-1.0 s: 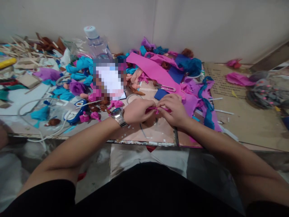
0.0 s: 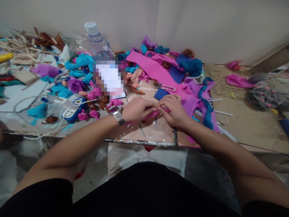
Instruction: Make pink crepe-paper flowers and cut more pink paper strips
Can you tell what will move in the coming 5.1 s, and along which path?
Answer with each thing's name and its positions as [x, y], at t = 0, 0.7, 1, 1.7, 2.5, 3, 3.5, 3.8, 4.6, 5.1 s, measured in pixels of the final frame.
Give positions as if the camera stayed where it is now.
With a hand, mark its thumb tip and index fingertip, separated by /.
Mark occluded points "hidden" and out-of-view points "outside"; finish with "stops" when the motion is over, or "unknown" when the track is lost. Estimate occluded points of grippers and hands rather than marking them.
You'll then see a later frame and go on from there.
pink crepe-paper strip: [157, 112] [148, 117] [145, 119] [157, 111] [156, 110] [158, 111] [157, 112] [157, 112] [154, 114] [144, 120]

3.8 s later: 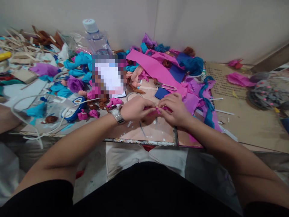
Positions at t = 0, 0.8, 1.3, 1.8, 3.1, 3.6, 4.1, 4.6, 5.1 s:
pink crepe-paper strip: [158, 111] [155, 114] [144, 119] [146, 118] [145, 120] [153, 115] [147, 115] [150, 114] [152, 116]

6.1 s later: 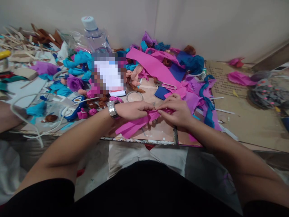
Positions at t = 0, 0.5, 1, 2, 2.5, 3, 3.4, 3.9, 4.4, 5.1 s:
pink crepe-paper strip: [145, 119] [144, 118] [147, 117] [161, 108] [160, 109] [159, 109] [159, 110] [158, 110] [157, 110] [154, 113]
left hand: [147, 117]/[155, 121] [160, 110]/[157, 118] [157, 109]/[152, 114] [157, 109]/[155, 110] [157, 108]/[156, 107] [157, 109]/[154, 110] [158, 109]/[154, 113] [157, 109]/[153, 113] [155, 111]/[152, 114] [156, 114]/[156, 117]

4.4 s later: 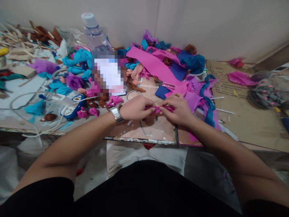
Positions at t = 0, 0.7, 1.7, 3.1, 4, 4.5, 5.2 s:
left hand: [155, 110]/[152, 114] [157, 113]/[156, 117] [159, 109]/[155, 113] [159, 109]/[155, 111] [157, 109]/[158, 108] [158, 109]/[156, 111] [154, 110]/[153, 111]

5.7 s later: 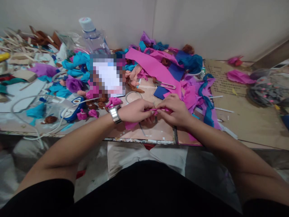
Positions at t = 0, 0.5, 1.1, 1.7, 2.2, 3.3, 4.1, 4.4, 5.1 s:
pink crepe-paper strip: [154, 112] [148, 116] [156, 110] [157, 108] stops
left hand: [157, 113]/[155, 117] [160, 110]/[155, 117] [157, 110]/[154, 114] [157, 108]/[153, 110] [158, 108]/[153, 112] [155, 108]/[155, 109] [157, 109]/[156, 109] [158, 109]/[156, 109] [157, 109]/[155, 113]

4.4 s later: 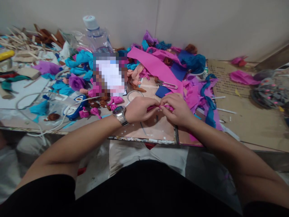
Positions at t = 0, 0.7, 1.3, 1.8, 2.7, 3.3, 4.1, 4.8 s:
pink crepe-paper strip: [161, 108] [159, 108] [160, 108] [152, 114] [159, 107] [161, 106] [161, 106] [161, 102]
left hand: [159, 109]/[158, 108] [159, 109]/[156, 113] [160, 110]/[160, 115] [162, 112]/[158, 115] [159, 107]/[158, 109] [159, 107]/[159, 107] [160, 108]/[158, 111] [150, 104]/[155, 108]
right hand: [161, 108]/[161, 108] [161, 107]/[160, 108] [160, 108]/[159, 108] [160, 110]/[158, 109] [159, 107]/[160, 107] [161, 107]/[161, 107] [161, 106]/[161, 107] [166, 101]/[167, 103]

